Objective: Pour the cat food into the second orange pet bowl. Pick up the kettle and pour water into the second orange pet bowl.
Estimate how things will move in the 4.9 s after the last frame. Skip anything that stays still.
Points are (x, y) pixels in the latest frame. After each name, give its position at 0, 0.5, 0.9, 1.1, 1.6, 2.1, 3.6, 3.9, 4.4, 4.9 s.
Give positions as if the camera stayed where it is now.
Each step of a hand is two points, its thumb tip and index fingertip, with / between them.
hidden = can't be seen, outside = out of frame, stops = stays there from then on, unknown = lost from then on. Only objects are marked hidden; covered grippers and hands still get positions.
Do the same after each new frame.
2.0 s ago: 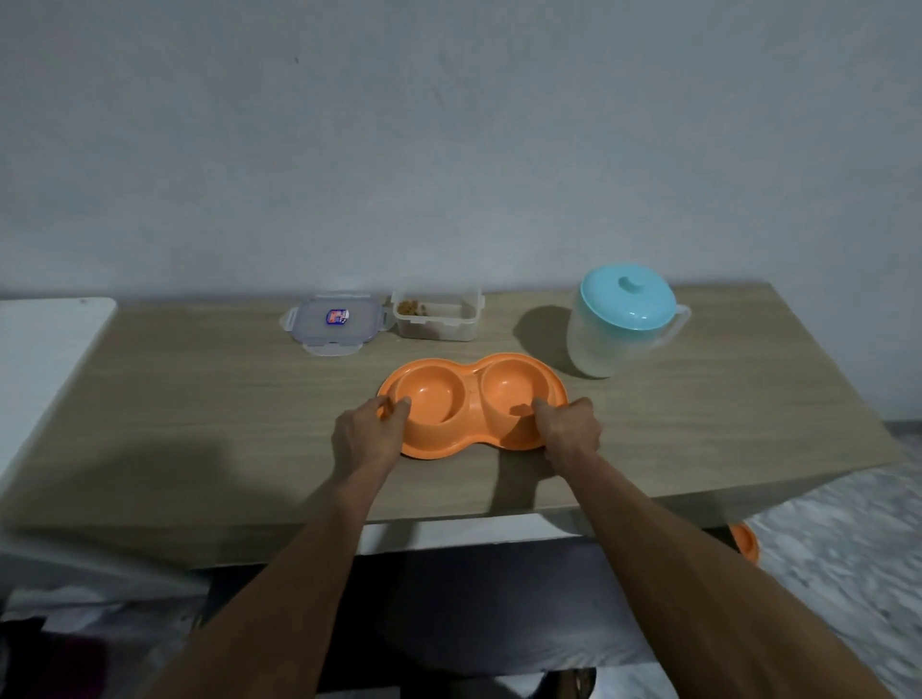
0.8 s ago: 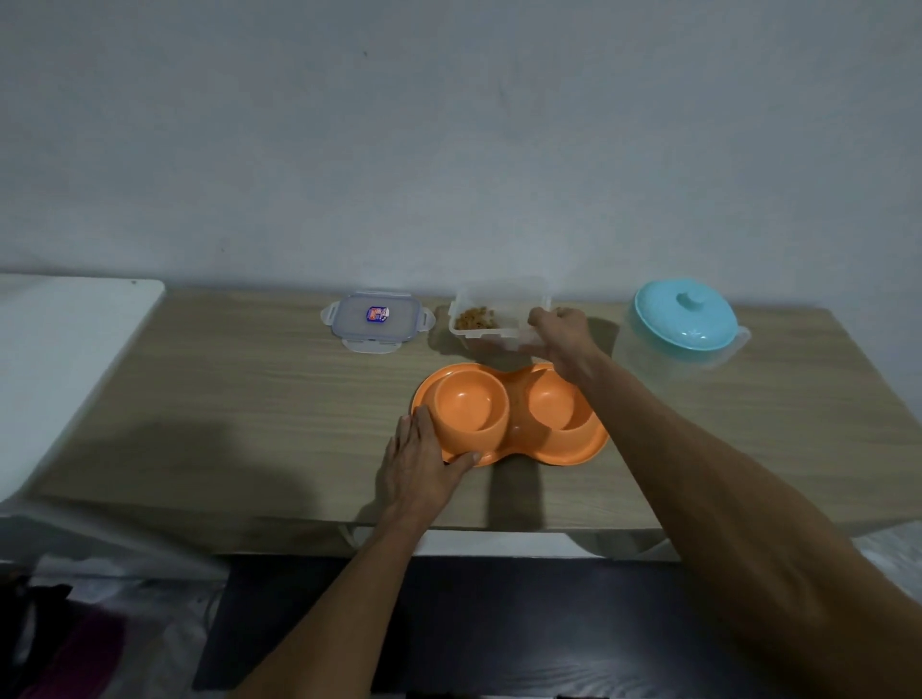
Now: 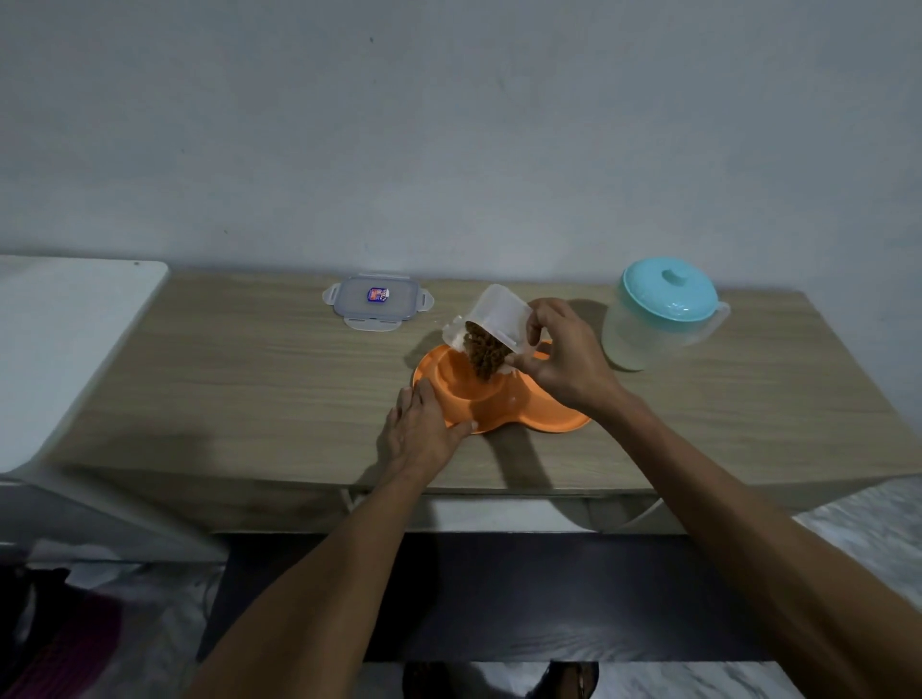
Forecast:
clear plastic food container: (491, 329) (488, 327) (489, 319) (502, 303) (482, 297) (477, 304) stops
plastic pitcher with blue lid: (658, 313) (658, 313) (658, 313) (658, 313) (658, 313) (658, 313) (648, 316) (639, 329) (642, 339) (646, 339)
left hand: (476, 421)/(424, 375) (475, 421)/(426, 375) (476, 421)/(425, 377) (476, 421)/(425, 379) (472, 416)/(421, 374) (473, 419)/(422, 374) (568, 409)/(515, 352) (564, 411)/(516, 352) (556, 412)/(515, 351) (554, 412)/(516, 351)
right hand: (511, 363)/(534, 343) (511, 361)/(532, 340) (510, 353)/(533, 331) (527, 306)/(552, 299) (514, 297)/(517, 300) (519, 303)/(525, 309) (698, 299)/(704, 309) (693, 292)/(701, 308) (686, 295)/(696, 317) (684, 292)/(694, 312)

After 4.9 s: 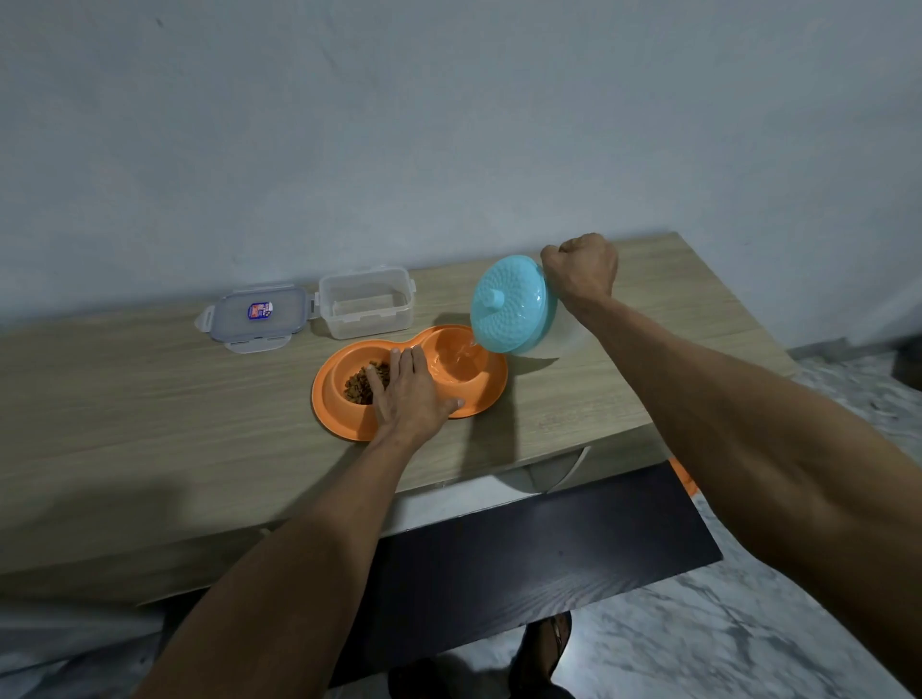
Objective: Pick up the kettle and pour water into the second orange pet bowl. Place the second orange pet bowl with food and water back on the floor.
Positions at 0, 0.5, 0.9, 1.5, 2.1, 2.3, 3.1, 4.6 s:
plastic pitcher with blue lid: (530, 307) (532, 307) (535, 307) (537, 306) (538, 306) (538, 305) (538, 295) (536, 284)
left hand: (462, 396)/(414, 342) (462, 396)/(414, 342) (462, 397)/(413, 342) (461, 397)/(413, 343) (461, 396)/(414, 343) (461, 397)/(414, 344) (458, 398)/(413, 342) (348, 372)/(291, 384)
right hand: (558, 254)/(567, 273) (559, 252)/(568, 271) (562, 252)/(571, 271) (564, 253)/(575, 268) (564, 252)/(574, 268) (563, 252)/(573, 267) (572, 262)/(581, 265) (489, 345)/(522, 359)

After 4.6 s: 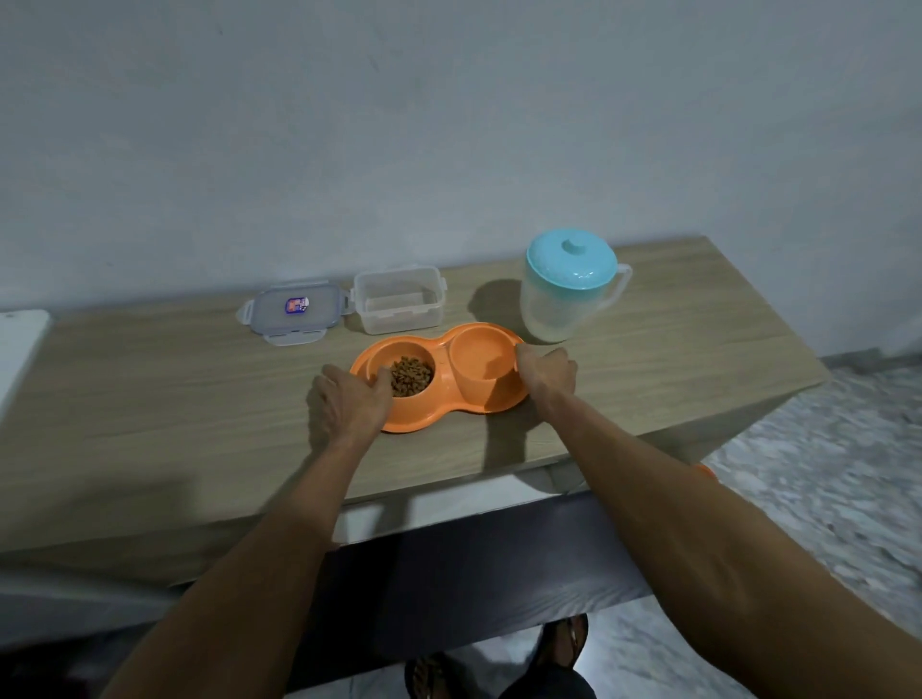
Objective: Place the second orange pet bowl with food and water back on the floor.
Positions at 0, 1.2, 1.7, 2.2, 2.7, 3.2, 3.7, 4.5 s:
orange double pet bowl: (444, 376) (587, 419) (870, 476) outside outside outside (812, 457) (767, 471)
left hand: (383, 365)/(328, 376) (529, 417)/(498, 432) (804, 463)/(757, 469) outside outside (919, 402)/(897, 416) (786, 457)/(785, 463) (741, 475)/(743, 478)
right hand: (520, 343)/(550, 358) (665, 414)/(688, 415) outside outside outside outside (845, 462)/(854, 458) (793, 475)/(800, 470)

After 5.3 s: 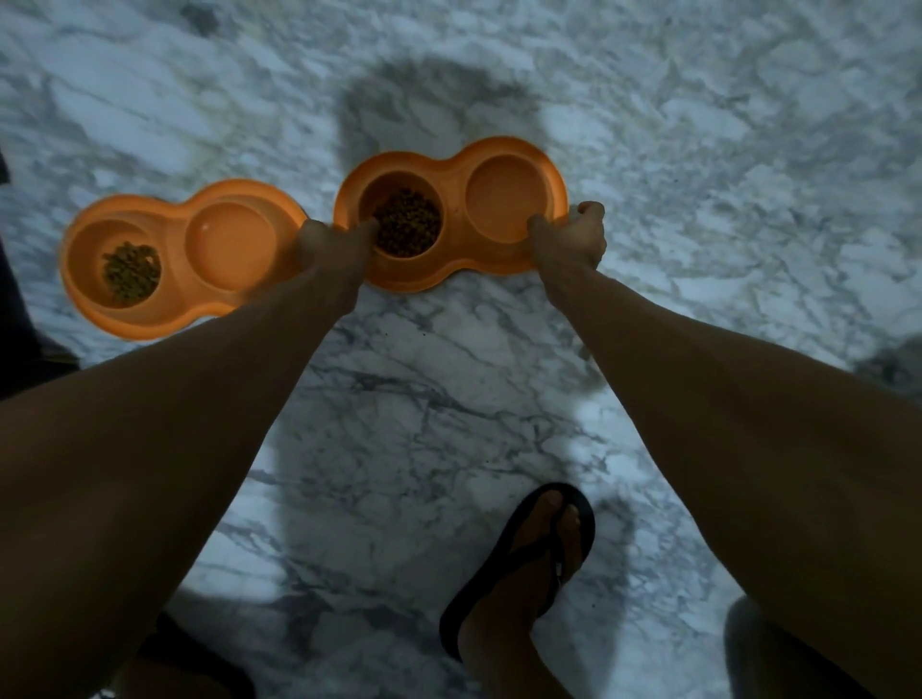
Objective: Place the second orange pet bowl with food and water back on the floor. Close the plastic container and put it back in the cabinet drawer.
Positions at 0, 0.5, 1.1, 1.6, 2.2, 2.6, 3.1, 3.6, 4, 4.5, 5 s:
left hand: (372, 217)/(350, 240) outside/(60, 238) unknown
right hand: (536, 220)/(571, 211) outside/(635, 21) unknown

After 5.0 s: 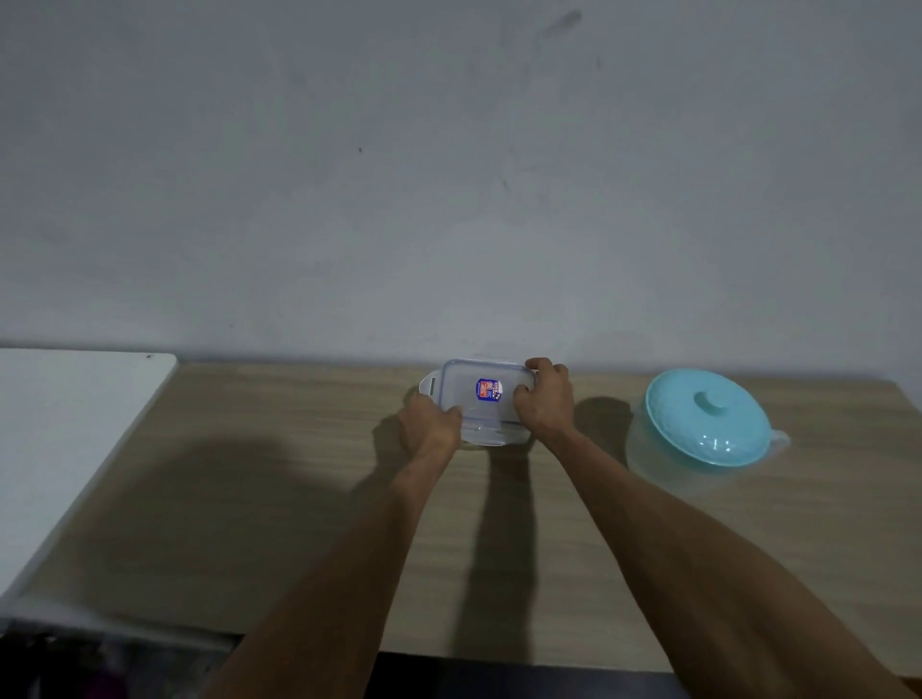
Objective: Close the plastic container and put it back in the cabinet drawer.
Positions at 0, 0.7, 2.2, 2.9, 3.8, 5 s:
clear plastic food container: (490, 414) (486, 417) (487, 412) (488, 410) (453, 674) (427, 575)
clear container lid with sticker: (488, 393) (486, 397) (487, 394) (489, 393) (453, 661) (427, 562)
left hand: (457, 403)/(431, 404) (452, 404)/(417, 401) (451, 405)/(421, 396) (452, 406)/(447, 408) (382, 687)/(386, 696) (392, 631)/(374, 586)
right hand: (523, 390)/(527, 368) (474, 445)/(485, 357) (499, 398)/(519, 407) (504, 392)/(526, 407) (497, 684)/(512, 662) (447, 589)/(473, 570)

